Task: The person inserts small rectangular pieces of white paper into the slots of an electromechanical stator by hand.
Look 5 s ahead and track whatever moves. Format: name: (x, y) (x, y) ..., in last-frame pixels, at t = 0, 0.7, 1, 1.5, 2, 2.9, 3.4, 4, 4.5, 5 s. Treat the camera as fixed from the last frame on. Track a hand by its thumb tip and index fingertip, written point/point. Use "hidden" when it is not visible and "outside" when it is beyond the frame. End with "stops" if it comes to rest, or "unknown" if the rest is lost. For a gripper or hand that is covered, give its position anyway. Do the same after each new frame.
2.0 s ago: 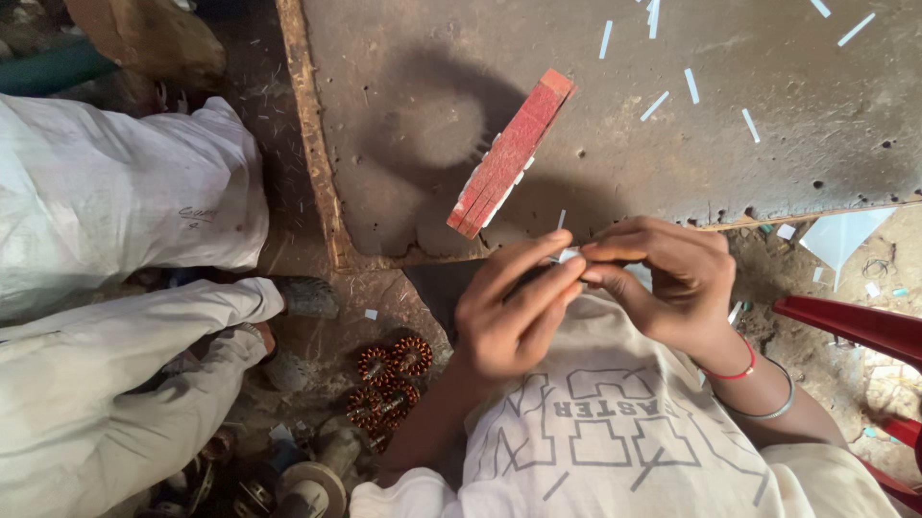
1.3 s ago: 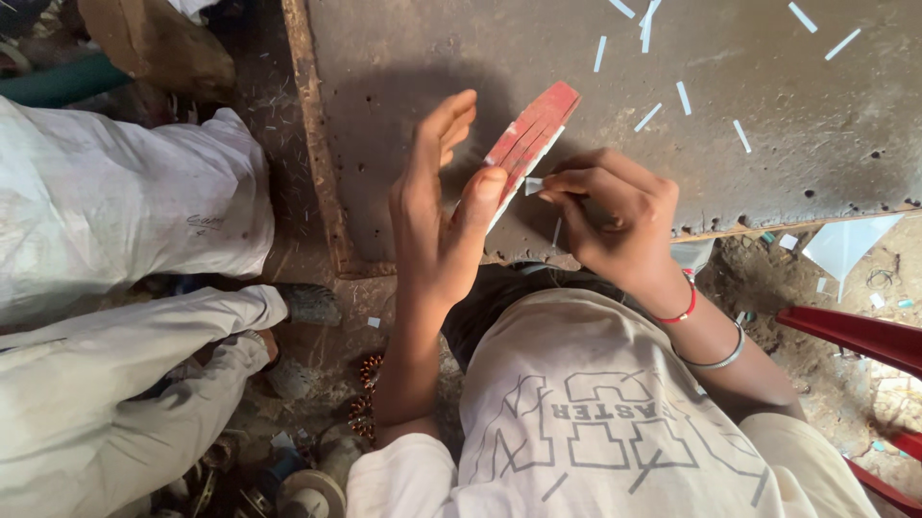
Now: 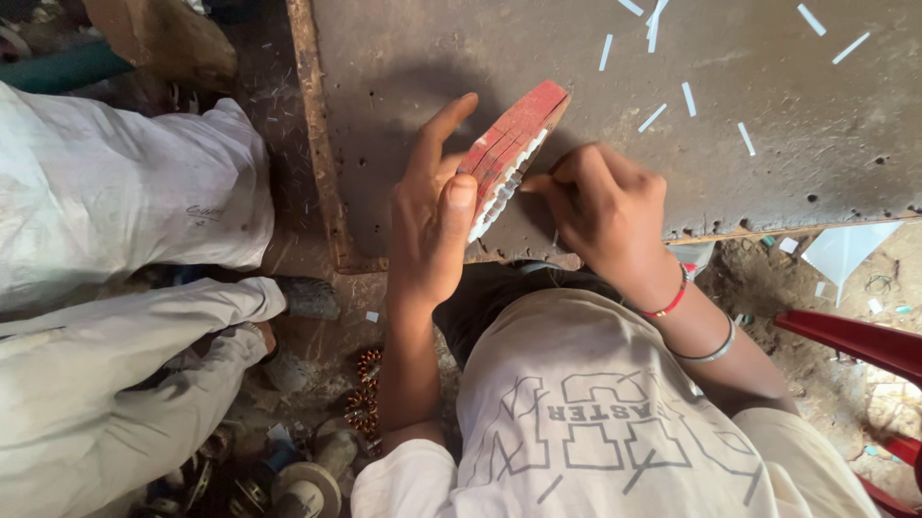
small white paper piece: hidden (614, 127) (586, 237) (599, 246) (591, 273) hidden hidden hidden hidden hidden
small white paper piece: hidden hidden hidden hidden hidden hidden hidden hidden (616, 85) (602, 219)
left hand: (466, 182)/(462, 109) (507, 150)/(496, 143) (474, 288)/(455, 281) (575, 258)/(575, 240) (593, 293)/(585, 275) (465, 246)/(470, 163) (511, 239)/(470, 156) (512, 192)/(464, 162) (501, 224)/(442, 195) (561, 270)/(554, 261)
right hand: (534, 180)/(570, 183) (603, 195)/(613, 145) (601, 266)/(590, 246) (602, 244)/(614, 225) (613, 269)/(603, 260) (525, 207)/(524, 195) (522, 191)/(549, 192) (620, 31)/outside (620, 143)/(613, 92) (608, 260)/(590, 237)

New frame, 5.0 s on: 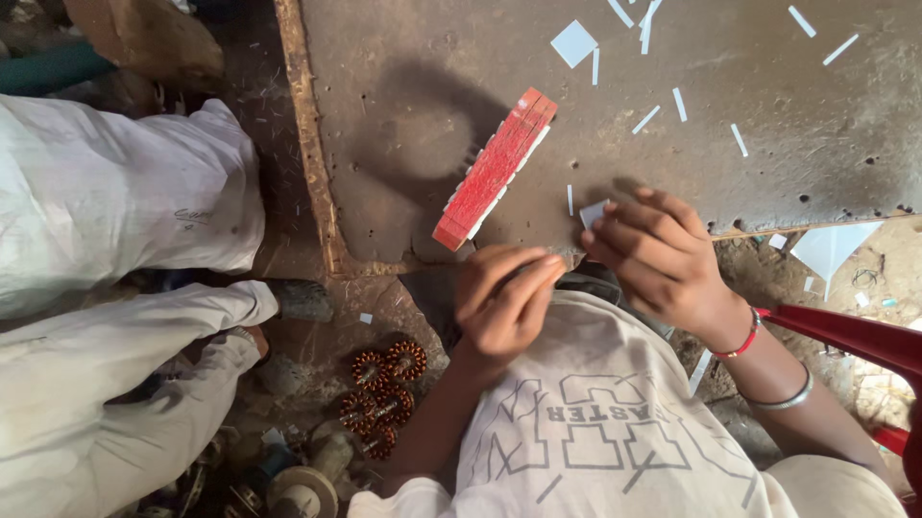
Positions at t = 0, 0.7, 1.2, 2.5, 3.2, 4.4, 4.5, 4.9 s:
small white paper piece: (595, 216) (582, 260) (551, 234) hidden hidden hidden hidden hidden
small white paper piece: (573, 43) (573, 43) (573, 43) (573, 43) (573, 43) (587, 271) (586, 281) (552, 236)
left hand: (555, 268)/(549, 259) (573, 257)/(580, 246) (542, 264)/(528, 252) (448, 251)/(470, 154) (440, 261)/(442, 162) (582, 299)/(586, 278) (589, 306)/(584, 286) (550, 295)/(537, 272)
right hand: (602, 256)/(583, 234) (605, 257)/(599, 245) (561, 247)/(568, 226) (515, 181)/(553, 181) (575, 106)/(579, 50) (623, 263)/(614, 257) (614, 268)/(607, 262) (568, 240)/(575, 223)

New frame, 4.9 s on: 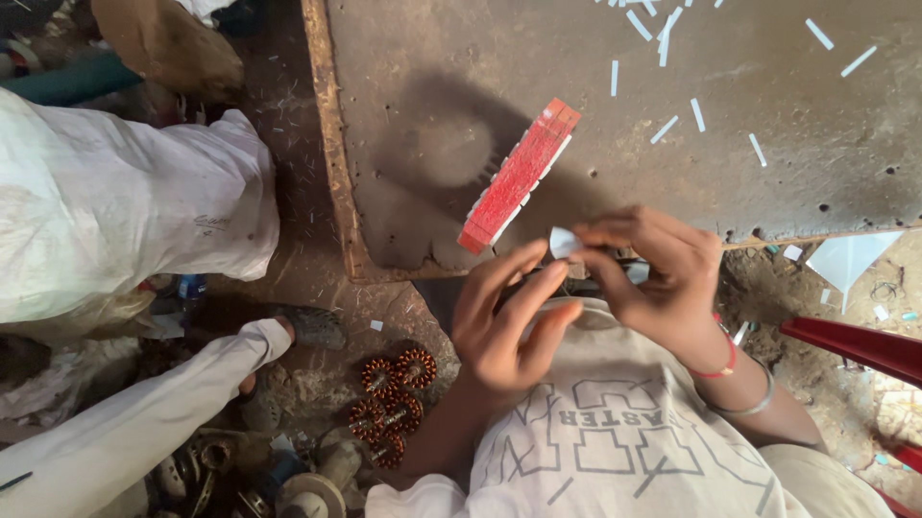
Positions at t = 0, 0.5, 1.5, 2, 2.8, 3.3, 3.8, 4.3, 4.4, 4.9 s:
small white paper piece: hidden hidden hidden hidden (608, 258) (593, 265) (600, 281) (564, 203) (552, 179) hidden
left hand: (560, 301)/(547, 277) (425, 225)/(462, 154) (426, 241)/(487, 144) (429, 240)/(480, 149) (488, 295)/(486, 281) (581, 277)/(577, 258) (603, 300)/(596, 279) (518, 302)/(510, 286) (447, 284)/(457, 259) (448, 170)/(492, 150)
right hand: (577, 247)/(585, 231) (550, 201)/(538, 192) (544, 183)/(568, 185) (605, 168)/(602, 154) (623, 270)/(616, 262) (612, 249)/(615, 242) (622, 269)/(619, 263) (580, 217)/(586, 194) (565, 191)/(564, 177) (566, 191)/(555, 182)

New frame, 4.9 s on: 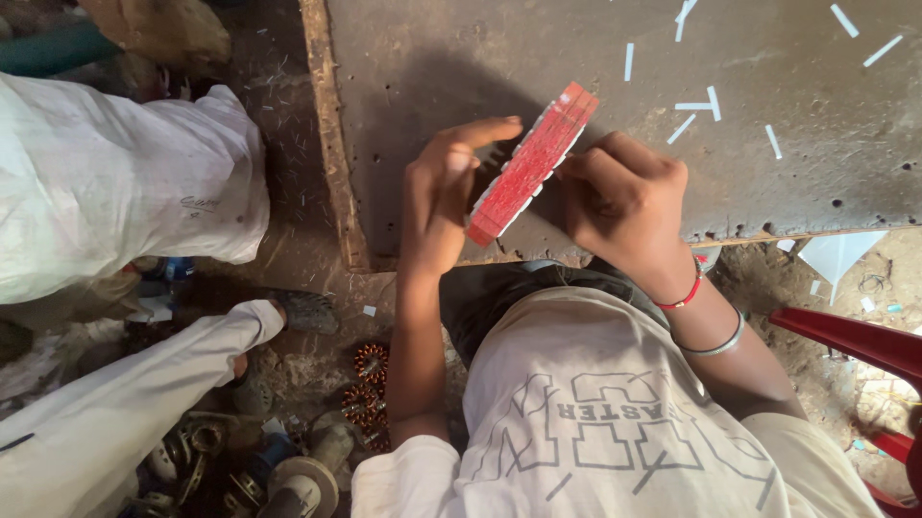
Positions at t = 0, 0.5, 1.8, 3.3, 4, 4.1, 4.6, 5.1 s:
small white paper piece: hidden hidden (718, 39) (621, 266) (582, 218) (579, 171) (570, 159) (563, 148)
left hand: (456, 152)/(500, 132) (474, 148)/(514, 111) (440, 150)/(479, 119) (609, 263)/(617, 247) (572, 277)/(557, 262) (497, 298)/(490, 292) (507, 109)/(519, 101) (511, 112)/(537, 110)
right hand: (576, 177)/(565, 167) (572, 152)/(604, 149) (723, 100)/(720, 56) (646, 269)/(635, 261) (595, 224)/(603, 206) (603, 186)/(600, 170) (588, 171)/(580, 154) (584, 133)/(598, 140)

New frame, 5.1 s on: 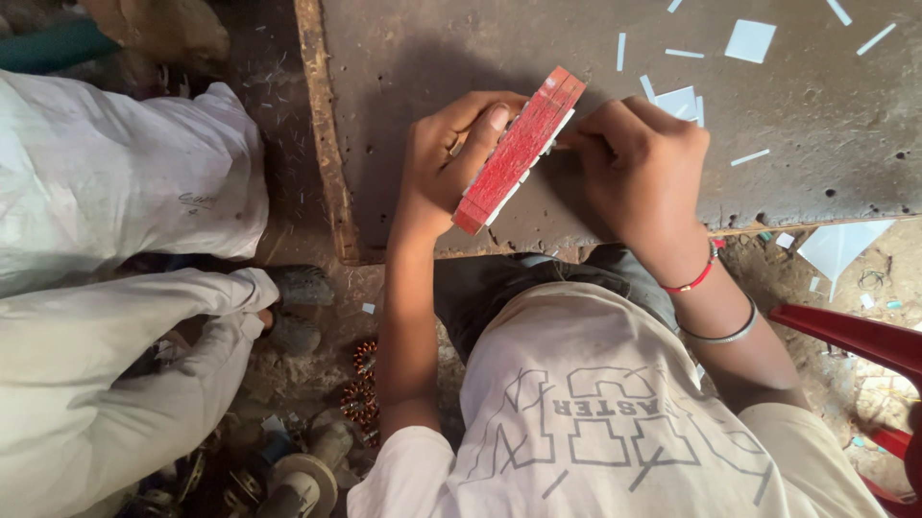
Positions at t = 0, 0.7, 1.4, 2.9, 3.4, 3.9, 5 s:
small white paper piece: (676, 104) (676, 104) (656, 174) (584, 253) (565, 205) (527, 185) hidden
left hand: (496, 110)/(524, 107) (500, 120)/(510, 105) (405, 220)/(392, 208) (545, 281)/(535, 267) (469, 181)/(484, 186) (447, 193)/(482, 133) (461, 198)/(491, 138)
right hand: (573, 129)/(587, 136) (616, 143)/(617, 141) (670, 157)/(667, 113) (592, 266)/(604, 241) (571, 216)/(580, 196) (564, 192)/(549, 188) (539, 183)/(564, 174)

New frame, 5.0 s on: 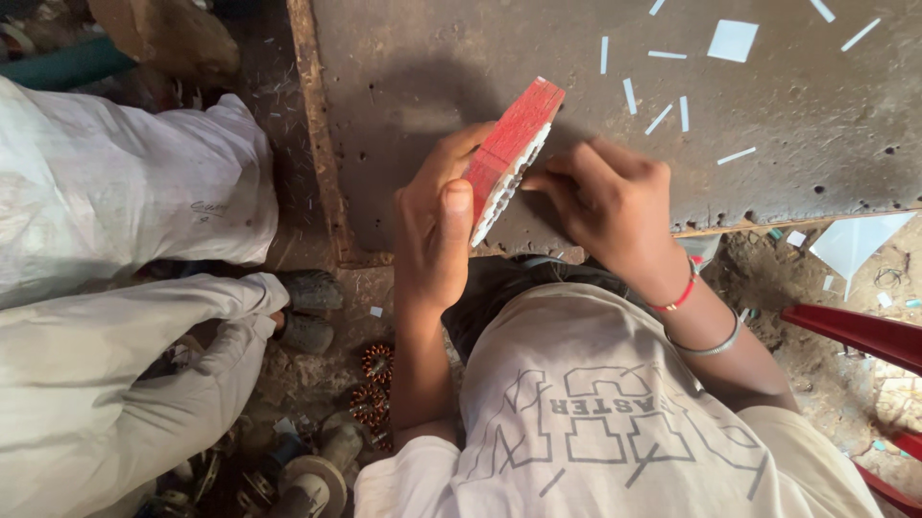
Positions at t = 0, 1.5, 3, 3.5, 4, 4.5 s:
red stator core: (509, 157) (538, 107) (556, 103) (549, 102) (553, 95) (546, 99)
small white paper piece: (733, 40) (598, 239) (553, 155) (545, 155) hidden hidden
left hand: (455, 194)/(487, 138) (577, 250)/(582, 228) (518, 196)/(521, 128) (518, 191)/(516, 121) (525, 190)/(511, 116) (510, 183)/(504, 122)
right hand: (536, 182)/(561, 173) (612, 237)/(622, 214) (572, 156)/(566, 152) (555, 156)/(557, 150) (545, 144)/(585, 127) (552, 156)/(567, 157)

